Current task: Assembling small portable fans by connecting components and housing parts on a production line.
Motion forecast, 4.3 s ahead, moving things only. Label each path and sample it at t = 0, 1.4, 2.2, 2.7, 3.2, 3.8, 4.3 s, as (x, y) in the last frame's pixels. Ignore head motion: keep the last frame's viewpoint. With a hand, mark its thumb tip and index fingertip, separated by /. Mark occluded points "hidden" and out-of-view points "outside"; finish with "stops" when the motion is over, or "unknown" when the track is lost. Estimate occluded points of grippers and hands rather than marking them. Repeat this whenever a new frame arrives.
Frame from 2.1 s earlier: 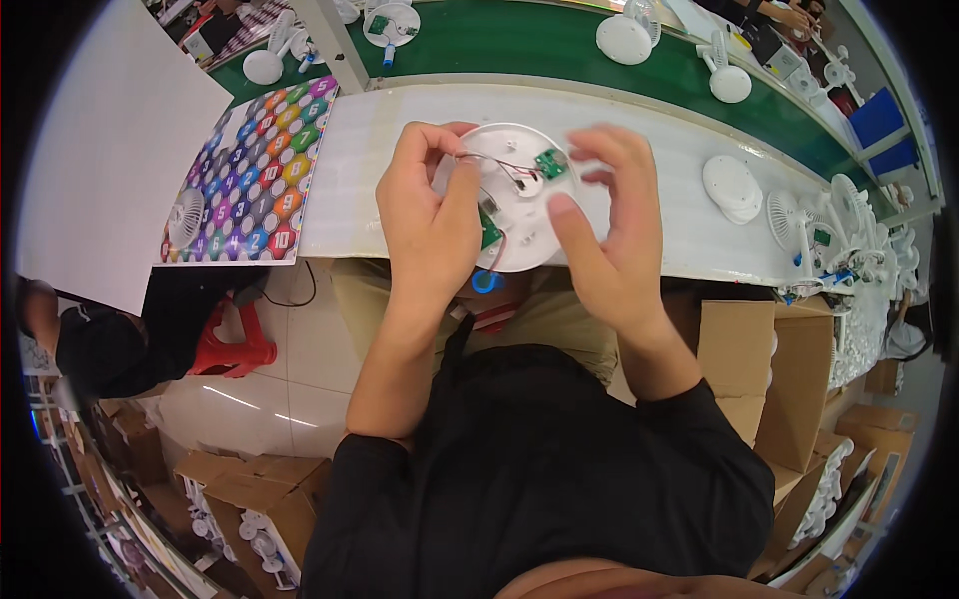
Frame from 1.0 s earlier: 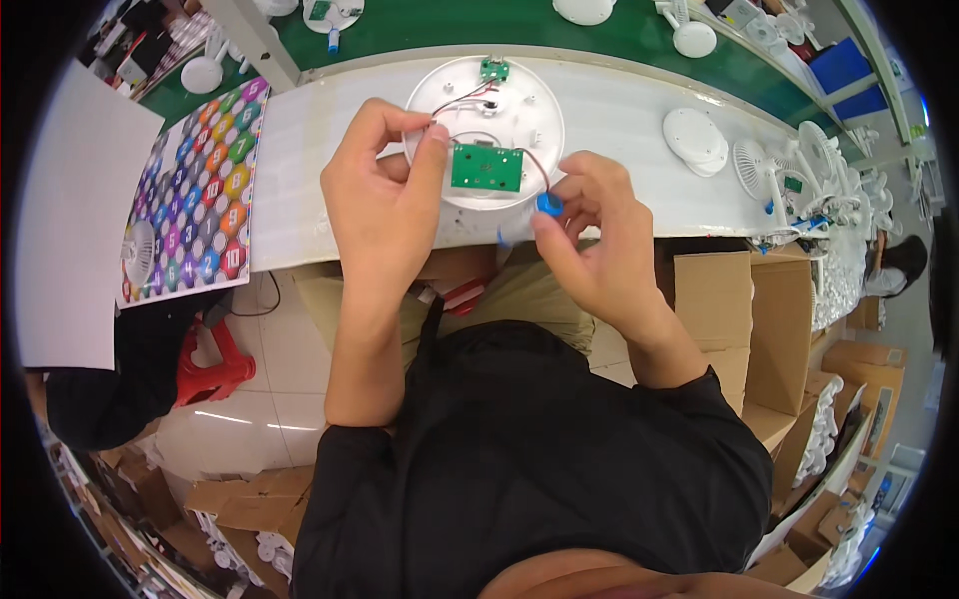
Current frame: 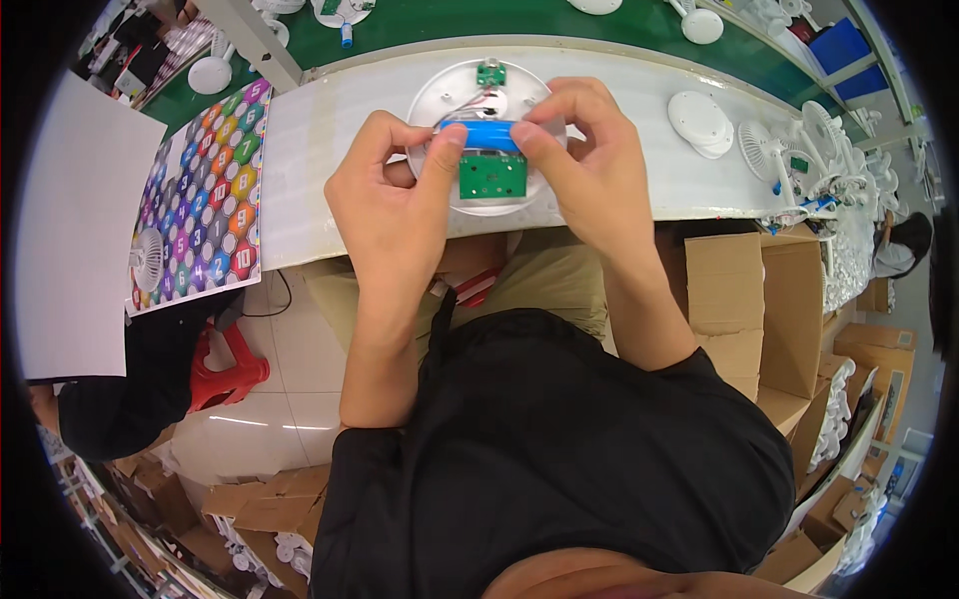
white portable fan: (482, 135) (481, 139) (464, 172) (466, 205) (448, 189) (501, 233) (491, 239)
round white base cover: (700, 121) (658, 104) (486, 200) (486, 259) (456, 245) (456, 277) (426, 295)
blue cylindrical battery: (487, 136) (444, 152) hidden hidden hidden hidden hidden
left hand: (455, 138)/(434, 148) (391, 174)/(361, 125) (435, 265)/(404, 210) (457, 300)/(426, 241) (350, 223)/(417, 218) (358, 256)/(435, 234) (319, 233)/(408, 232)
right hand: (521, 130)/(527, 113) (670, 123)/(701, 93) (521, 195)/(523, 125) (508, 266)/(505, 185) (477, 270)/(472, 222) (474, 279)/(428, 205) (453, 309)/(420, 218)

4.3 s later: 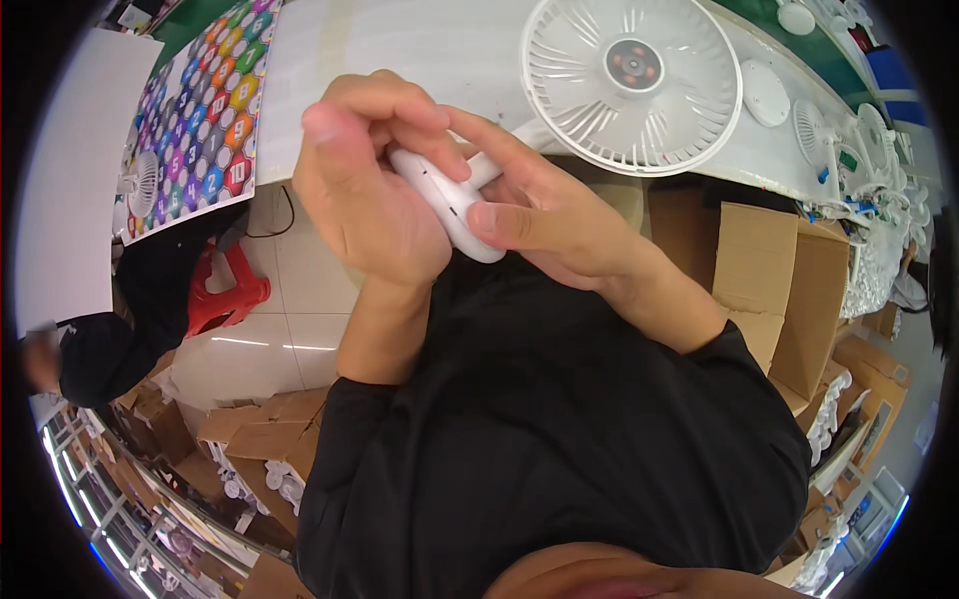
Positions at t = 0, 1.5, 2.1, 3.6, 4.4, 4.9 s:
white portable fan: (547, 135) (548, 187) outside outside stops
white portable fan: outside outside outside (673, 23) (557, 78) (565, 33)
round white base cover: (437, 210) (421, 235) (519, 43) outside stops
blue cylindrical battery: outside outside outside (717, 142) (617, 204) (638, 157)
left hand: (297, 123)/(421, 127) (290, 167)/(447, 156) (392, 30)/(418, 23) (628, 53)/outside (493, 58)/(483, 22) (501, 37)/(491, 13)
right hand: (470, 234)/(439, 122) (481, 309)/(438, 104) (539, 74)/(537, 31) outside (561, 22)/(542, 12) (710, 28)/(707, 11)

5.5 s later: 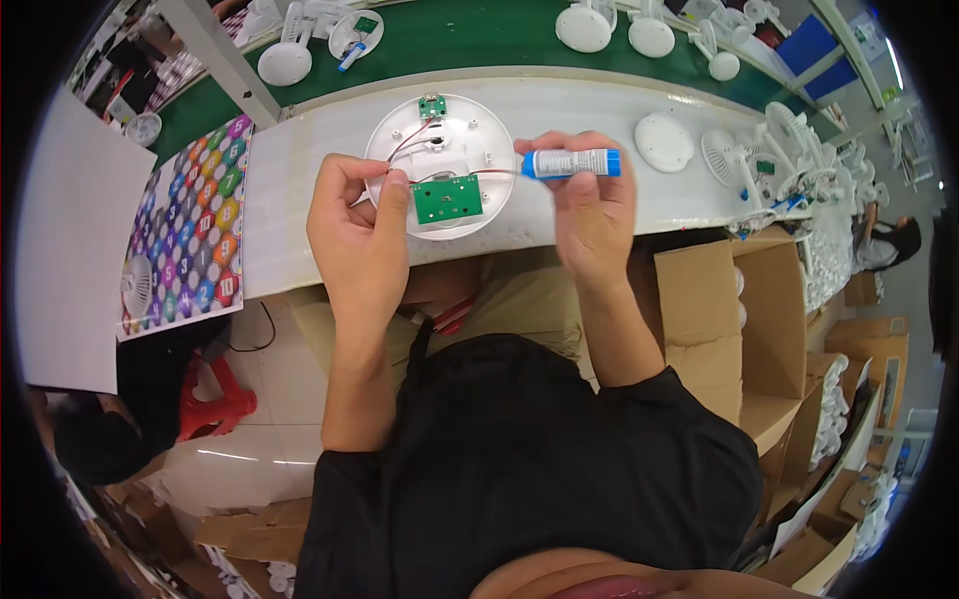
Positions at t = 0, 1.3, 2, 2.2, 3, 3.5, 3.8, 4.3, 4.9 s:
white portable fan: (439, 165) (461, 152) (428, 156) (422, 171) (396, 189) (383, 187) (379, 196) (371, 209) (351, 208)
round white base cover: (664, 142) (664, 142) (582, 167) (523, 213) (448, 215) (422, 258) (419, 277) (417, 283) (425, 280)
blue cylindrical battery: (571, 163) (457, 144) (426, 158) (430, 174) hidden hidden hidden hidden hidden
left hand: (400, 178)/(388, 169) (398, 155)/(392, 162) (370, 185)/(343, 152) (381, 202)/(352, 167) (394, 240)/(370, 201) (395, 280)/(336, 247) (425, 318)/(334, 263) (411, 314)/(331, 256) (411, 309)/(353, 254)
right hand: (574, 170)/(569, 133) (644, 119)/(635, 105) (597, 182)/(626, 132) (552, 228)/(557, 138) (450, 195)/(431, 139) (439, 236)/(423, 183) (435, 266)/(418, 215) (418, 277)/(402, 228) (415, 277)/(408, 217)

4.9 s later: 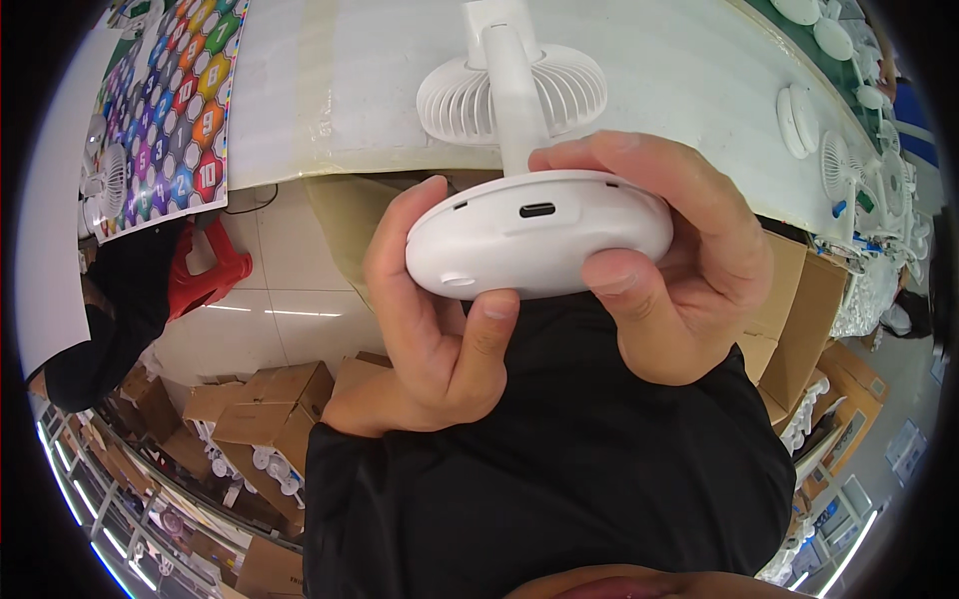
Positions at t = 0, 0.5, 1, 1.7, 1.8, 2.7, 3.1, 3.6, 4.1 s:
white portable fan: (524, 172) (524, 178) (510, 149) (578, 154) (618, 189) (677, 342) (618, 338) (605, 365) (584, 421)
round white base cover: (538, 240) (549, 257) (514, 215) (474, 251) (497, 291) (491, 423) (456, 411) (476, 433) (450, 448)
left hand: (509, 293)/(415, 174) (533, 294)/(480, 200) (514, 240)/(469, 158) (197, 183)/(348, 148) (210, 309)/(409, 209) (257, 419)/(470, 354) (263, 400)/(451, 360) (308, 407)/(484, 312) (266, 498)/(410, 389)
right hand: (559, 281)/(575, 156) (559, 299)/(557, 197) (504, 227)/(507, 165) (527, 272)/(468, 172) (529, 278)/(461, 135) (488, 385)/(433, 158) (480, 409)/(426, 174) (501, 437)/(438, 181) (476, 428)/(489, 316)

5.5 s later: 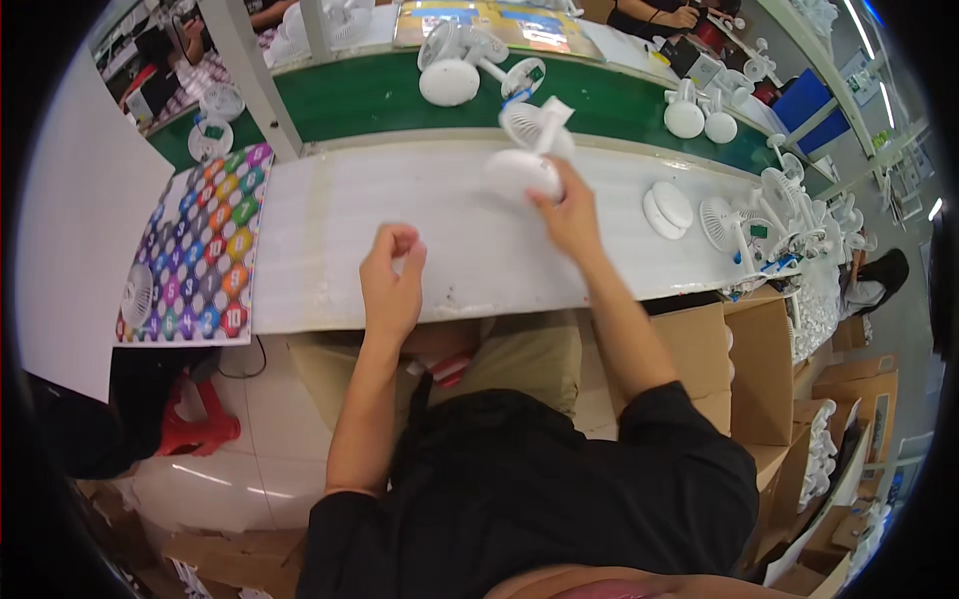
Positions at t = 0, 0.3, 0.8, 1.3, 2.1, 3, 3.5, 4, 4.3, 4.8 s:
white portable fan: (532, 153) (605, 101) (632, 112) stops
white portable fan: (514, 75) (514, 75) (529, 74) (608, 161) (511, 287) (522, 286) (492, 289) (524, 242) (548, 253) (544, 264)
round white base cover: (521, 177) (598, 106) (631, 121) stops
blue cylindrical battery: (518, 94) (518, 94) (536, 98) (620, 205) (564, 304) (522, 362) (511, 356) (560, 312) (553, 354) (552, 263)
left hand: (414, 252)/(417, 242) (422, 277)/(423, 268) (420, 277)/(421, 270) (507, 239)/(510, 204) (476, 313)/(484, 307) (503, 291)/(501, 274) (464, 283)/(458, 256) (485, 249)/(482, 234) (507, 263)/(502, 242) (509, 275)/(501, 258)
right hand: (536, 198)/(541, 162) (605, 118)/(606, 95) (539, 76)/(537, 66) (611, 130)/(607, 127) (563, 319)/(549, 228) (557, 289)/(596, 216) (502, 263)/(481, 258) (571, 317)/(588, 272) (578, 354)/(561, 307) (581, 276)/(581, 253)

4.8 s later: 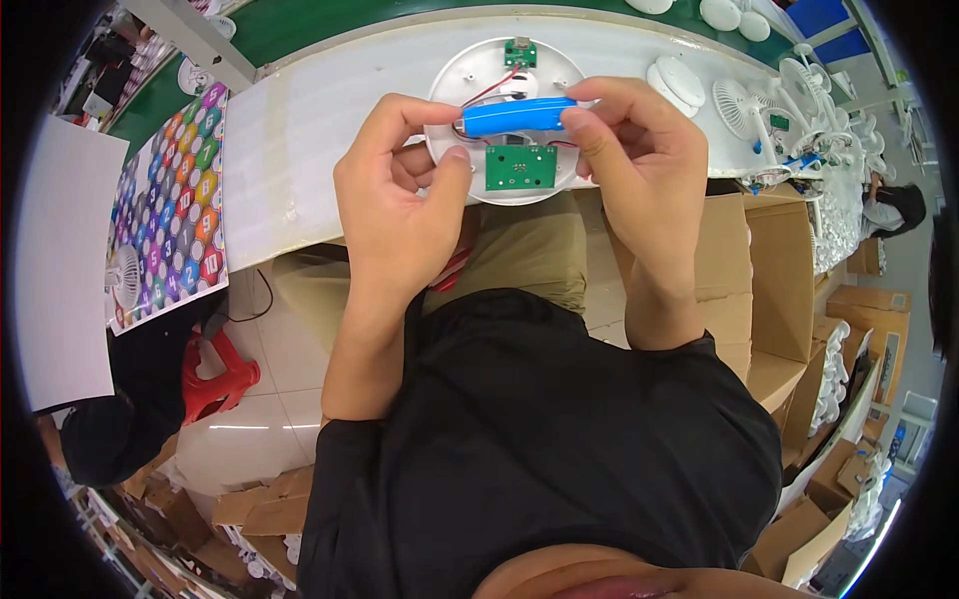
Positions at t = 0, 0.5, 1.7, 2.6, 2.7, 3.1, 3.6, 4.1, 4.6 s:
white portable fan: (509, 121) (487, 128) (495, 141) (489, 148) (492, 144) (495, 166) (497, 179) (459, 150) (466, 178)
round white base cover: (679, 82) (679, 82) (664, 79) (529, 178) (526, 178) (519, 219) (520, 241) (453, 206) (412, 248)
blue cylindrical battery: (518, 117) (494, 133) (498, 147) hidden hidden hidden hidden hidden hidden
left hand: (472, 144)/(457, 124) (447, 135)/(425, 128) (428, 167)/(405, 113) (445, 204)/(422, 158) (443, 216)/(419, 170) (466, 250)/(434, 185) (485, 264)/(459, 208) (350, 149)/(404, 155) (306, 209)/(384, 193)
right hand: (569, 140)/(565, 112) (540, 163)/(540, 133) (670, 78)/(688, 60) (590, 143)/(575, 104) (588, 148)/(575, 108) (549, 207)/(560, 142) (539, 229)/(533, 156) (474, 218)/(475, 157) (439, 250)/(400, 165)

